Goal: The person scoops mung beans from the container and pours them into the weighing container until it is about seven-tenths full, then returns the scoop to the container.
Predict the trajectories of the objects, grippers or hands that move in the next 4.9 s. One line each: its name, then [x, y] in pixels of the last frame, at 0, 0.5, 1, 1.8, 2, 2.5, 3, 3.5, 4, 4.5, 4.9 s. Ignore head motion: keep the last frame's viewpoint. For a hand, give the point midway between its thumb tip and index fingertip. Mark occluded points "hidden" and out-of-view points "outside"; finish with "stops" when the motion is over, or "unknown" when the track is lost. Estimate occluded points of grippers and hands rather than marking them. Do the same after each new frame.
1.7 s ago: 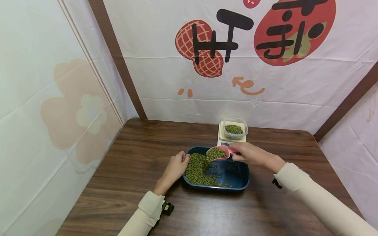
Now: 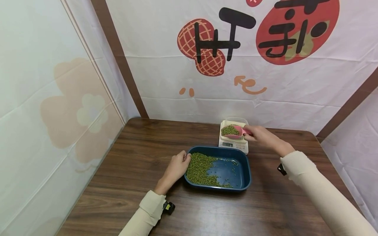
pink plastic scoop: [233, 132] [238, 128] [241, 126] [246, 126] stops
right hand: [237, 136] [238, 132] [242, 130] [247, 131] stops

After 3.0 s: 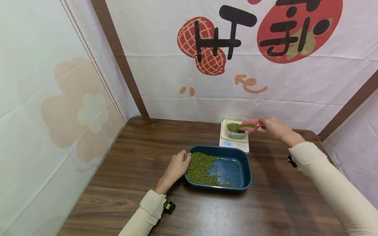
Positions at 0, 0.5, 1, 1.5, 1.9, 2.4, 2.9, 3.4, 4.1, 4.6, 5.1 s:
pink plastic scoop: [249, 125] [248, 125] [249, 125] [249, 125] [249, 125] [250, 124] [249, 124] [247, 125] [244, 130] [240, 138] [239, 148]
right hand: [250, 128] [248, 129] [249, 128] [249, 128] [249, 128] [250, 127] [251, 128] [250, 129] [247, 133] [243, 140] [240, 149]

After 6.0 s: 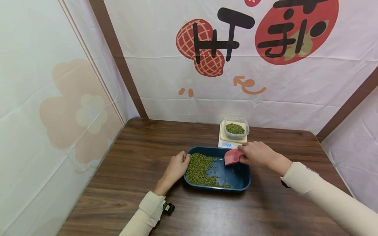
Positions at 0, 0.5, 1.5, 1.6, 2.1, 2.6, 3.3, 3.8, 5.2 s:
pink plastic scoop: [233, 157] [230, 157] [218, 157] [217, 157] [213, 158] [209, 161] [202, 168] [202, 172] [202, 172]
right hand: [234, 156] [230, 157] [218, 155] [217, 154] [212, 157] [209, 160] [201, 168] stops

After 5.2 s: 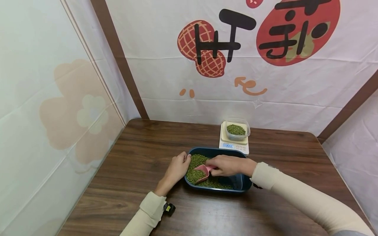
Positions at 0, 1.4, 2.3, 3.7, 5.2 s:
pink plastic scoop: [203, 172] [210, 164] [219, 158] [227, 150] [235, 137]
right hand: [203, 171] [214, 164] [225, 159] [232, 152] [238, 140]

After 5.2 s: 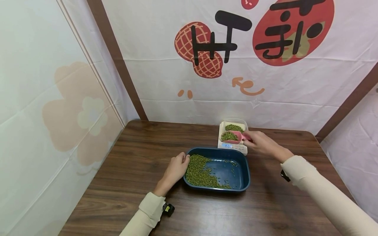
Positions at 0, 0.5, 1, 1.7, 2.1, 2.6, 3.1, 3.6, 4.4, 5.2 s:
pink plastic scoop: [233, 137] [235, 134] [237, 132] [244, 128] [245, 127] stops
right hand: [236, 140] [237, 137] [240, 136] [246, 132] [248, 131] stops

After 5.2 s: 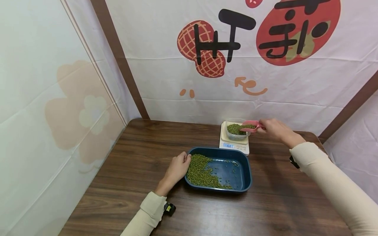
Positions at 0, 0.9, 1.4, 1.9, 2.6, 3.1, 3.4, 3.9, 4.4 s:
pink plastic scoop: [250, 127] [251, 126] [251, 125] [250, 125] [249, 129] [245, 135] [241, 140] [237, 151] [236, 160]
right hand: [251, 129] [252, 129] [251, 129] [251, 128] [251, 132] [248, 139] [245, 142] [240, 151] [241, 161]

